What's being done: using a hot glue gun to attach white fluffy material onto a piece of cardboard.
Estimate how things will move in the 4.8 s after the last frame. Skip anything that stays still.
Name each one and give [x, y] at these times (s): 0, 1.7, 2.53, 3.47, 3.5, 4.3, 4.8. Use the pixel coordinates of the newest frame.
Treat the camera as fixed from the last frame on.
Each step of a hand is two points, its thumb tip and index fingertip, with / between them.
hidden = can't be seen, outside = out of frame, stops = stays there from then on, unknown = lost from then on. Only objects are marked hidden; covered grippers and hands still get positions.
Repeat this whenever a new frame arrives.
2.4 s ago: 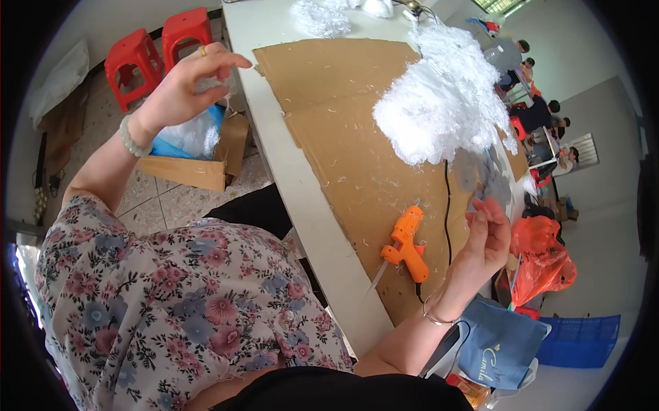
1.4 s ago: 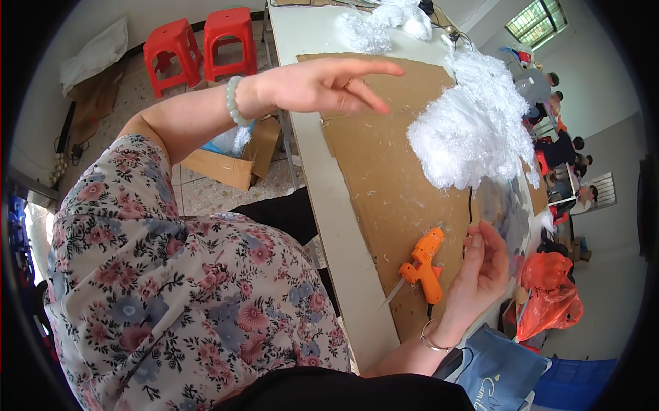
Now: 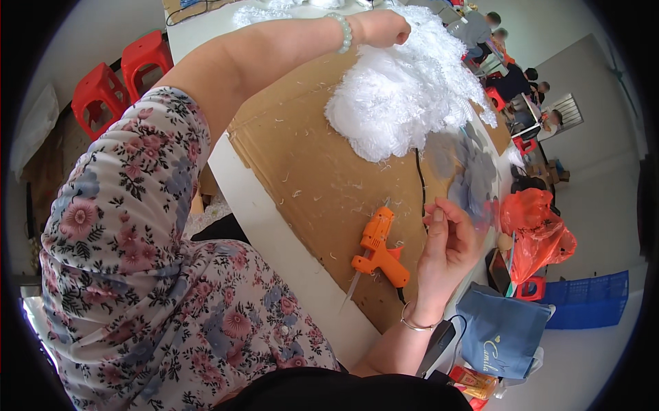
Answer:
white fluffy wing-shaped fabric piece: hidden [389, 202] [363, 205] [365, 215] [367, 215] [370, 220] [370, 220]
left hand: [391, 43]/[392, 43] [428, 192]/[433, 191] [345, 197]/[357, 194] [353, 192]/[363, 188] [361, 189]/[370, 185] [385, 174]/[407, 179] [398, 186]/[411, 183]

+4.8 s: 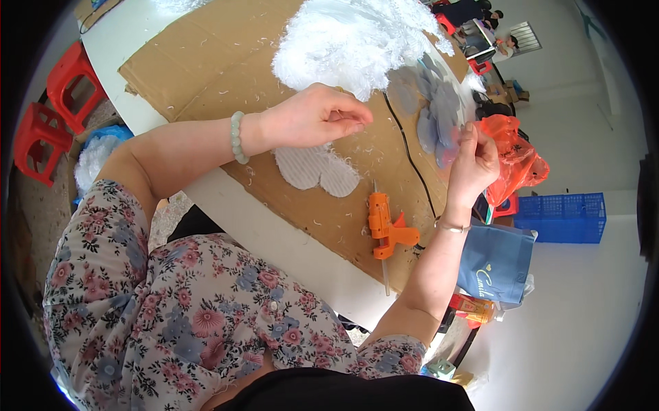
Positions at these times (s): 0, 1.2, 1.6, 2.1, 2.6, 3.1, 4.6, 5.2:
white fluffy wing-shaped fabric piece: [315, 169] [315, 169] [315, 169] [315, 169] [312, 149] [317, 148] [324, 155] [327, 140]
clear plastic wing-shaped sheet: [458, 134] [382, 147] [379, 159] [338, 131] [310, 145] [314, 145] [324, 157] [328, 146]
left hand: [352, 126]/[365, 121] [386, 138]/[388, 143] [365, 146]/[370, 149] [320, 105]/[330, 104] [303, 113]/[308, 116] [309, 111]/[314, 112] [307, 133]/[319, 130] [307, 172]/[314, 155]
right hand: [470, 126]/[463, 129] [372, 156]/[381, 160] [390, 150]/[401, 143] [391, 163]/[394, 150] [359, 159]/[344, 148] [387, 166]/[374, 155] [366, 178]/[348, 167] [354, 163]/[339, 149]

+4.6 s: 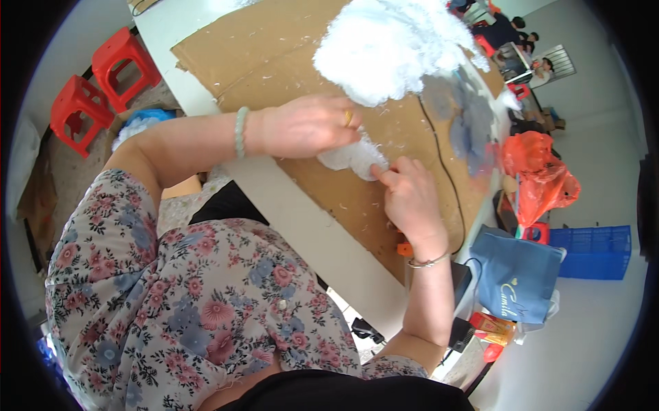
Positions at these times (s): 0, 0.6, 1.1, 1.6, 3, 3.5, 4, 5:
white fluffy wing-shaped fabric piece: [355, 155] [360, 141] [374, 149] [372, 148] [371, 149] [372, 147] [371, 144] [357, 136]
clear plastic wing-shaped sheet: [355, 157] [361, 147] [376, 153] [374, 152] [371, 153] [372, 151] [371, 148] [357, 139]
left hand: [339, 131]/[352, 129] [337, 172]/[345, 155] [348, 179]/[349, 161] [345, 185]/[345, 165] [337, 154]/[348, 151] [336, 152]/[348, 149] [331, 148]/[356, 147] [311, 170]/[327, 156]
right hand: [397, 184]/[379, 171] [386, 167]/[372, 151] [415, 150]/[402, 132] [399, 126]/[380, 108] [391, 212]/[382, 187] [391, 212]/[383, 187] [398, 207]/[387, 172] [378, 176]/[359, 147]

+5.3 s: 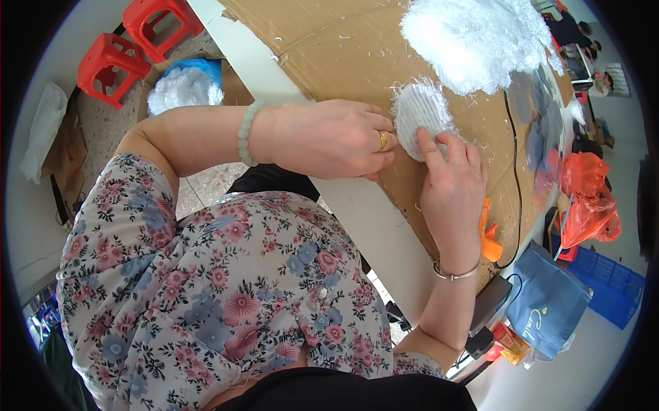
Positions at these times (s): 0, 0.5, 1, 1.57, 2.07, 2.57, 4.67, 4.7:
orange hot glue gun: [487, 234] [487, 234] [487, 234] [487, 234] [471, 232] [508, 241] [490, 210] [490, 210]
white fluffy wing-shaped fabric piece: [423, 119] [424, 118] [422, 117] [439, 130] stops
clear plastic wing-shaped sheet: [422, 121] [423, 121] [421, 121] [438, 133] stops
left hand: [361, 173]/[380, 151] [371, 172]/[386, 154] [366, 174]/[389, 157] [393, 155]/[415, 142] [391, 154]/[408, 144] [383, 170]/[425, 161] [400, 173]/[418, 171] [400, 173]/[419, 171]
right hand: [441, 164]/[427, 133] [441, 162]/[427, 131] [441, 160]/[426, 129] [506, 218]/[517, 178] [480, 255]/[488, 223] [491, 249]/[503, 225] [479, 224]/[488, 213] [479, 223]/[488, 212]

